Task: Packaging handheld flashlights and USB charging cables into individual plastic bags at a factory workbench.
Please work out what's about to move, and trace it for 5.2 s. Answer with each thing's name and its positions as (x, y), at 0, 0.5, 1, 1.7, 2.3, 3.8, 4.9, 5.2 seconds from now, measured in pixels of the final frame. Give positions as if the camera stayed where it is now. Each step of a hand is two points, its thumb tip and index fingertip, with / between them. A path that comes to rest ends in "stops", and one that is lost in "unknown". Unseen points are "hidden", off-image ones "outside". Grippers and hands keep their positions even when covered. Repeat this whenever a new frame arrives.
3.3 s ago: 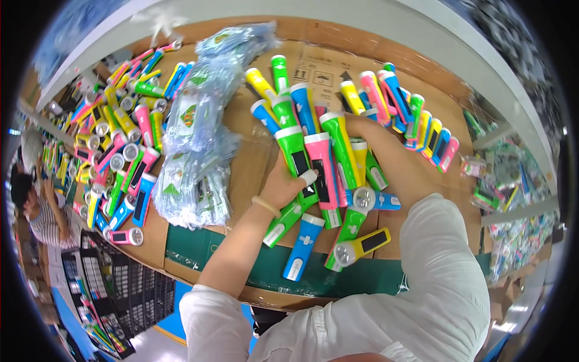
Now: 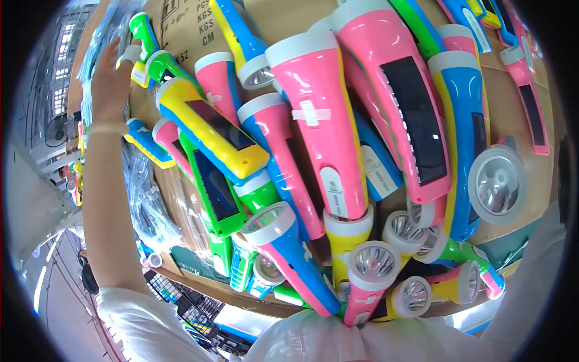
bunch of colorful flashlights: (335, 163) (335, 163) (335, 163) (335, 163) (335, 163) (378, 108) (344, 109) (344, 109)
yellow flashlight: (134, 67) (128, 59) (96, 119) (170, 222) (185, 241) stops
green flashlight: (143, 34) (148, 33) (118, 102) (195, 224) stops
left hand: (122, 60)/(116, 42) (151, 57)/(144, 61) (117, 136)/(99, 120) (198, 244)/(182, 226) (289, 308)/(286, 309) (461, 174)/(508, 119) (282, 322)/(259, 329) (265, 309)/(244, 313)

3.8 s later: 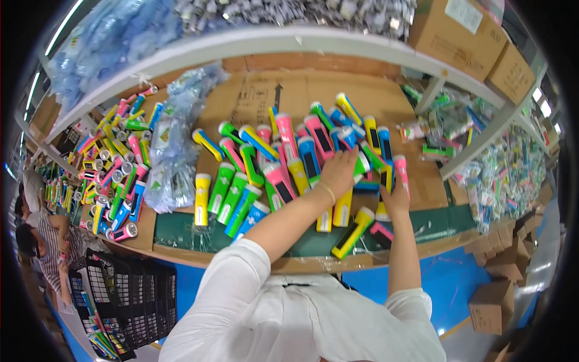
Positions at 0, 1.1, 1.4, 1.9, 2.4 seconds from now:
bunch of colorful flashlights: (317, 167) (303, 159) stops
left hand: (347, 177)/(354, 146) (266, 224)/(261, 207) (251, 232)/(245, 216) (250, 239)/(246, 226) (248, 244)/(246, 231)
right hand: (381, 188)/(396, 170) outside outside outside outside

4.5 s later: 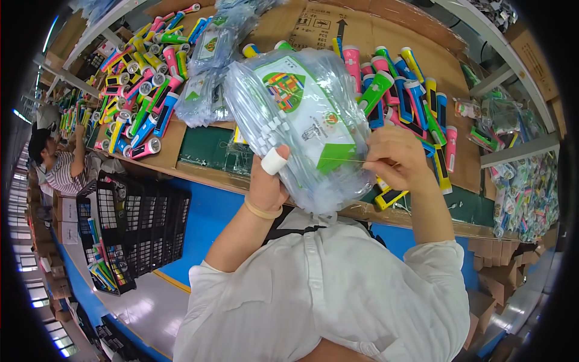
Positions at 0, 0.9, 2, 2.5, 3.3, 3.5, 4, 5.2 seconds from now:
thick stack of printed plastic bags: (299, 127) (282, 102) (279, 134) (346, 153) (339, 153) (331, 147) (326, 134) (298, 152)
thin rubber band: (353, 161) (298, 200) (418, 260) hidden hidden hidden hidden hidden
left hand: (284, 146)/(289, 120) (245, 110)/(261, 89) (220, 125)/(263, 97) (319, 154)/(324, 125) (305, 141)/(324, 134) (301, 138)/(318, 130) (296, 131)/(313, 119) (272, 147)/(297, 133)
right hand: (361, 164)/(369, 160) (324, 228)/(323, 223) (423, 250)/(426, 250) (384, 161)/(361, 142) (362, 159)/(358, 131) (349, 166)/(365, 121) (327, 186)/(359, 117) (350, 156)/(340, 127)

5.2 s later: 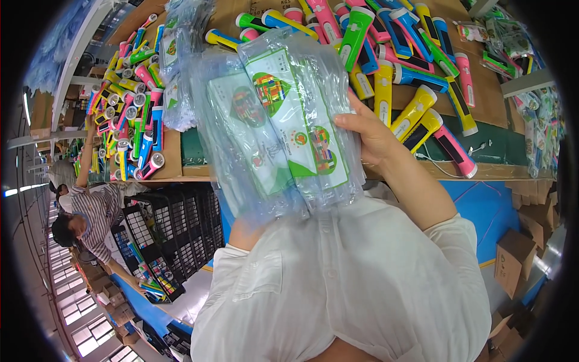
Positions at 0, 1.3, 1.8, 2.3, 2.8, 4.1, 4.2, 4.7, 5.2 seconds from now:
thick stack of printed plastic bags: (282, 127) (326, 114) (362, 122) (396, 93) (378, 100) (368, 114) (360, 119) (362, 111) (353, 112)
left hand: (256, 129)/(279, 105) (304, 132)/(298, 118) (280, 138)/(277, 125) (258, 135)/(256, 119) (257, 136)/(239, 116) (325, 109)/(333, 111) (307, 97)/(333, 111) (319, 97)/(340, 111) (320, 109)/(317, 98)
right hand: (336, 118)/(322, 84) (329, 135)/(346, 84) (381, 122)/(381, 84) (434, 92)/(414, 81) (401, 100)/(400, 68) (386, 144)/(386, 112) (372, 157)/(376, 124) (369, 134)/(373, 112) (372, 117)/(375, 95)

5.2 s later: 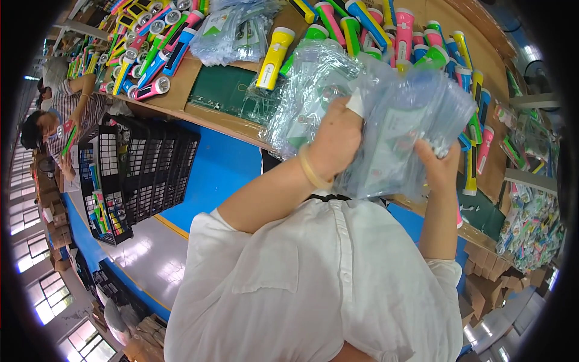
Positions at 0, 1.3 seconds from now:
thick stack of printed plastic bags: (403, 131) (235, 93)
thin stack of printed plastic bags: (308, 100) (345, 137)
left hand: (381, 113)/(378, 102) (205, 97)/(233, 72)
right hand: (416, 144)/(423, 126) (372, 136)/(386, 89)

